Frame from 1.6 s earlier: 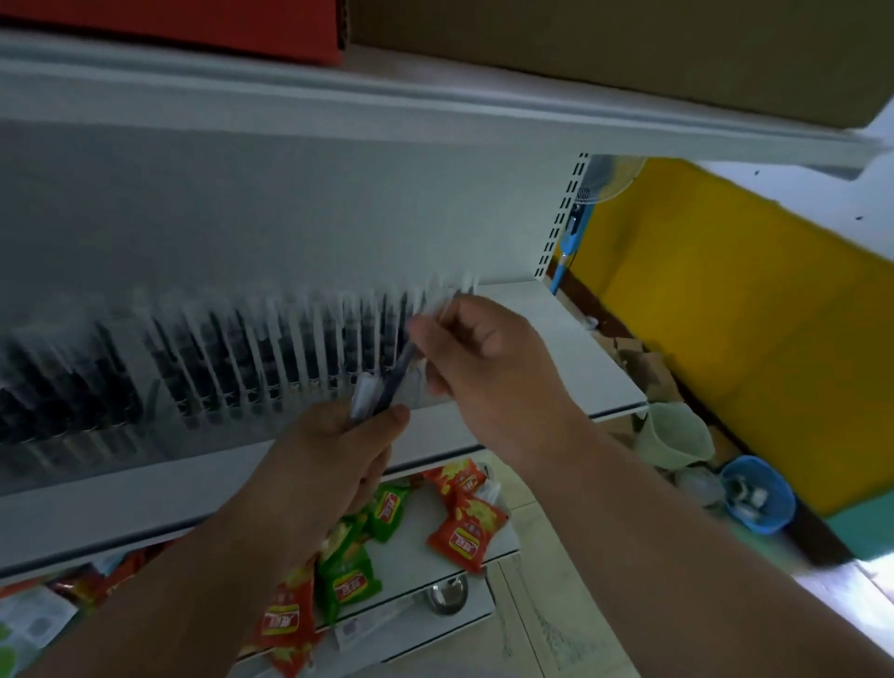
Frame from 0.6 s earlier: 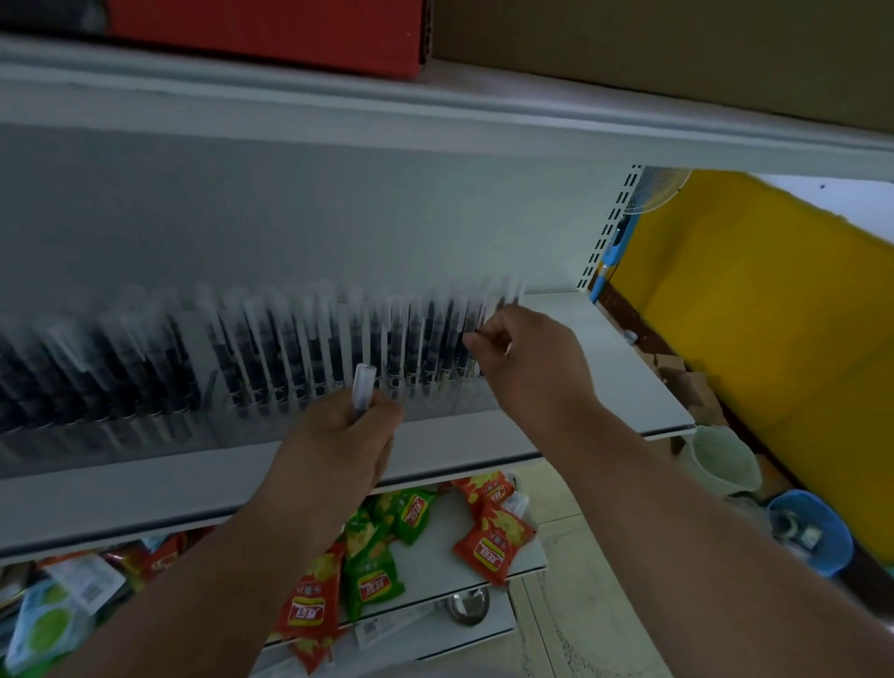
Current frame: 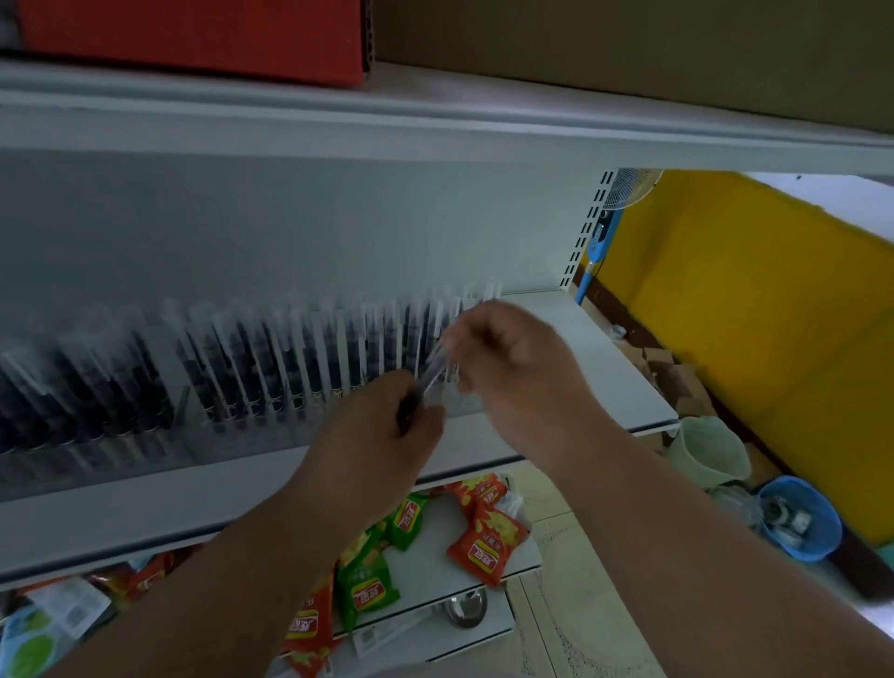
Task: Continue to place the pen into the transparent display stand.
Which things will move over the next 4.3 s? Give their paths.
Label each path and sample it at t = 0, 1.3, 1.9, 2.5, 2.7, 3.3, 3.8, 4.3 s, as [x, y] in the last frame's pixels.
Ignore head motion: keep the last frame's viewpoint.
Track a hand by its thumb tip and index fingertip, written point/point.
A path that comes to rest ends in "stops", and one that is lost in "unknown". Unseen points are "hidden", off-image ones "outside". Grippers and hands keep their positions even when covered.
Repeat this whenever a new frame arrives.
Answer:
black pen with clear cap: [423, 383] [467, 341] hidden hidden hidden hidden hidden hidden
left hand: [435, 400]/[413, 429] [383, 437]/[377, 393] [378, 456]/[368, 415] outside unknown
right hand: [445, 335]/[440, 349] [465, 308]/[474, 314] [460, 349]/[472, 317] outside unknown

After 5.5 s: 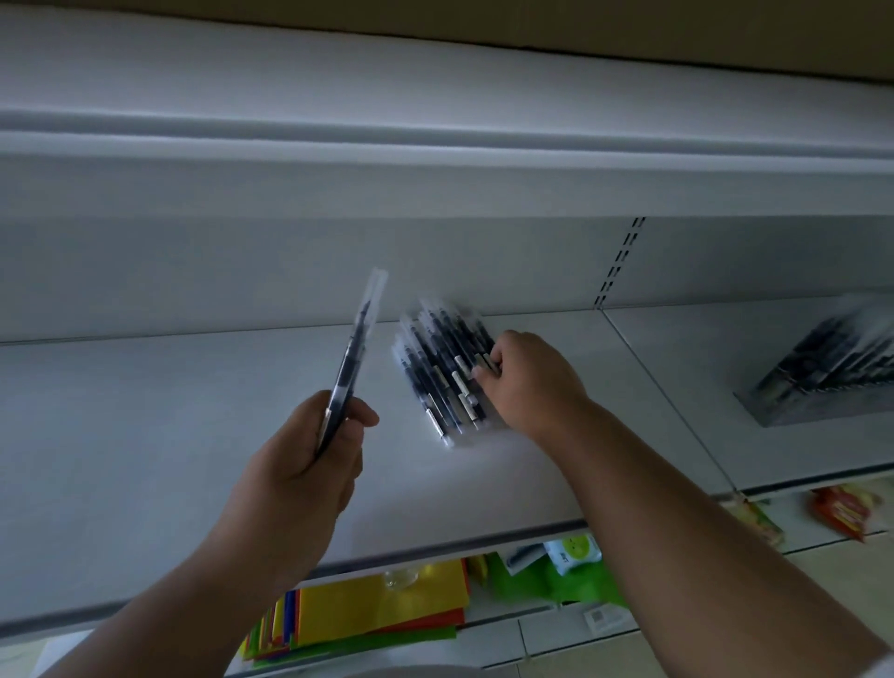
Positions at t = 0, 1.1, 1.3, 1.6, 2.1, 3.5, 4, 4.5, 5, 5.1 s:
black pen with clear cap: [482, 356] outside outside outside outside outside hidden hidden hidden hidden
black pen with clear cap: [339, 405] [642, 431] [854, 490] outside outside outside outside outside outside outside
black pen with clear cap: [352, 361] [645, 411] [859, 474] outside outside outside outside outside stops
left hand: [350, 421]/[374, 426] [629, 472]/[660, 503] [845, 532]/[875, 570] outside outside outside outside outside outside outside
right hand: [478, 362]/[496, 360] [886, 460]/[873, 466] outside outside outside outside outside outside outside outside

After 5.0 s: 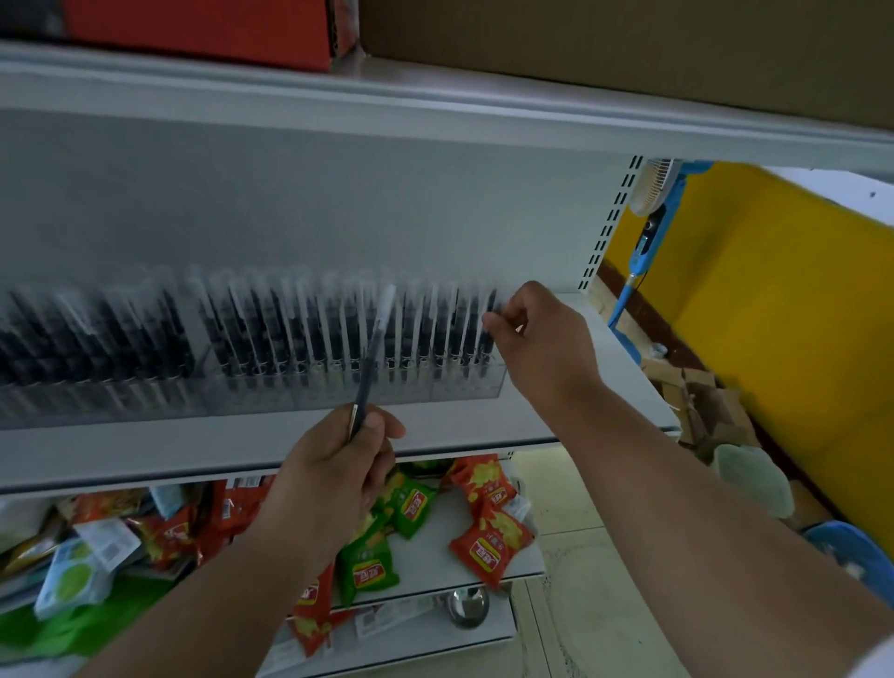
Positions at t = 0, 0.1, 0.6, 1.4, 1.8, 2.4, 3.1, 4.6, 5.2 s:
black pen with clear cap: [372, 361] [369, 360] [332, 357] [209, 341] [209, 346] hidden hidden hidden hidden
left hand: [369, 418]/[397, 442] [368, 418]/[395, 440] [312, 418]/[309, 440] [169, 440]/[190, 383] [168, 433]/[187, 382] outside/[5, 490] outside outside outside
right hand: [488, 312]/[511, 322] [489, 312]/[519, 318] [341, 321]/[355, 352] [198, 331]/[222, 348] [201, 344]/[217, 357] outside/[2, 353] outside outside outside

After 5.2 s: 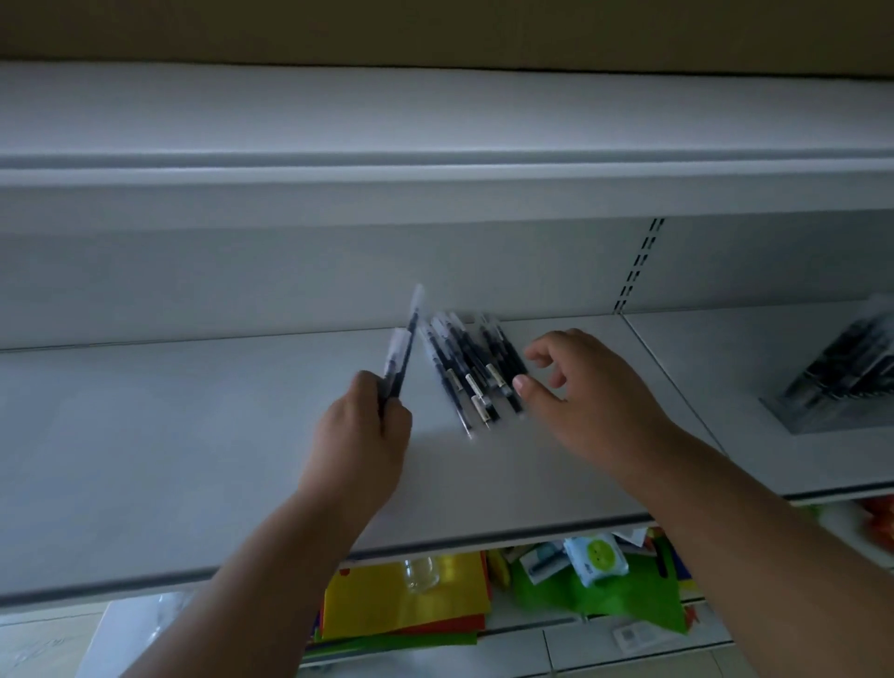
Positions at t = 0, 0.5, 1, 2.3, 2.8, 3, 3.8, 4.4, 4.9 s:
black pen with clear cap: hidden [473, 349] [761, 357] outside outside outside hidden hidden hidden
black pen with clear cap: [405, 350] [386, 364] [536, 375] outside outside outside outside outside hidden
black pen with clear cap: [390, 377] [353, 406] [512, 405] outside outside outside outside outside outside
left hand: [387, 392]/[382, 406] [369, 436]/[383, 436] [525, 425]/[535, 445] outside outside outside outside outside outside
right hand: [517, 376]/[524, 352] [502, 370]/[503, 358] [712, 363]/[702, 396] outside outside outside outside outside outside

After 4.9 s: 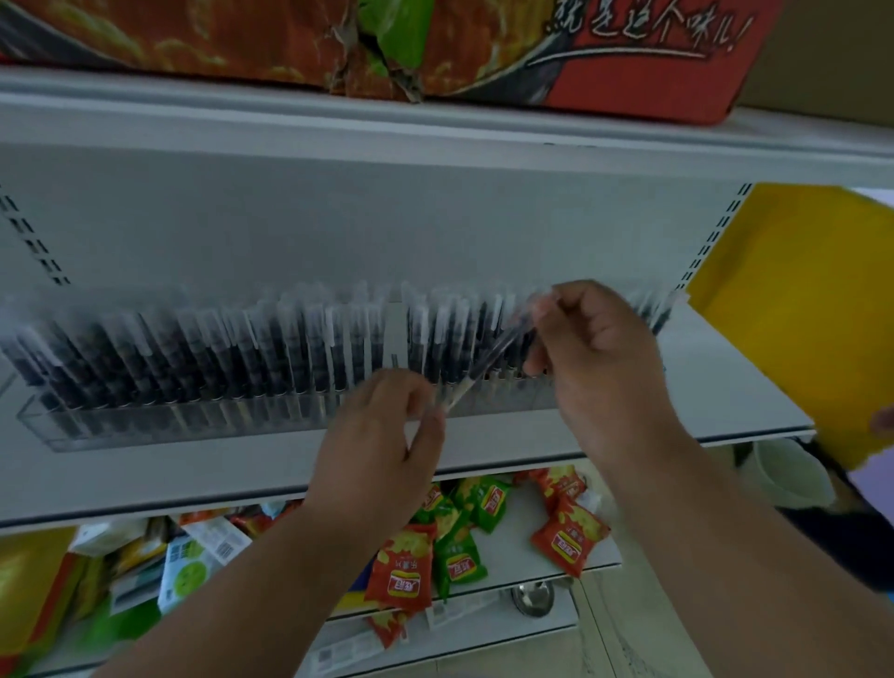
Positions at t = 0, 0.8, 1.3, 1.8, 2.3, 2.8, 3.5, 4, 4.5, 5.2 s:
left hand: [433, 404]/[433, 407] [417, 430]/[415, 389] [418, 422]/[411, 392] [120, 527]/[134, 498] outside outside outside outside outside outside
right hand: [539, 300]/[529, 317] [476, 314]/[494, 330] [476, 346]/[498, 324] [149, 417]/[166, 361] outside outside outside outside outside outside

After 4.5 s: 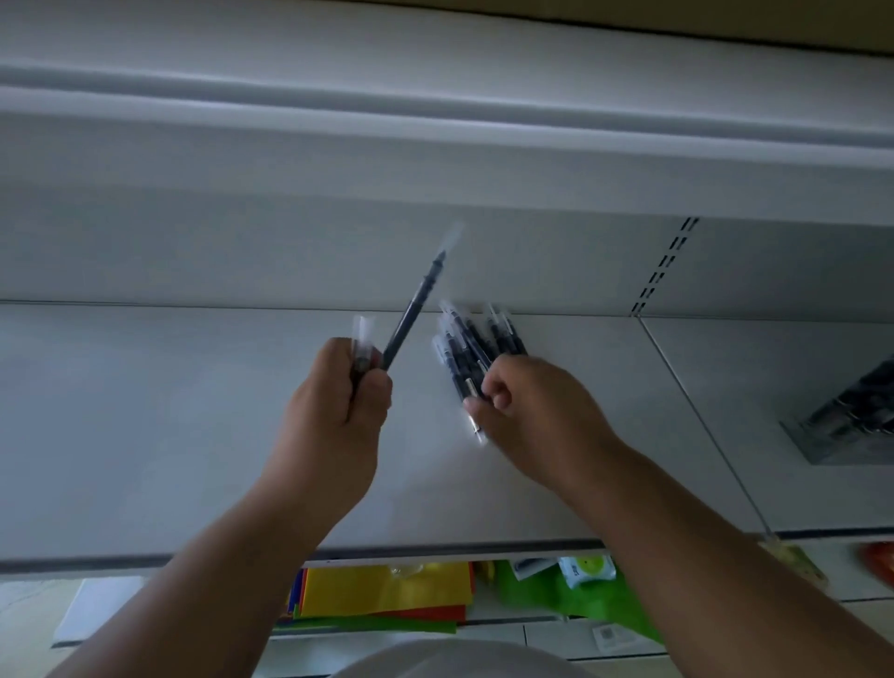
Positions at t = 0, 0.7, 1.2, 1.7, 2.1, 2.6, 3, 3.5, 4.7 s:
black pen with clear cap: [471, 391] [552, 347] outside outside outside outside outside hidden hidden
black pen with clear cap: [415, 308] [446, 348] outside outside outside outside outside outside hidden
black pen with clear cap: [360, 361] [423, 427] outside outside outside outside outside outside outside
left hand: [380, 371]/[383, 381] [439, 407]/[466, 408] outside outside outside outside outside outside outside
right hand: [468, 396]/[489, 401] [562, 402]/[560, 405] outside outside outside outside outside outside outside

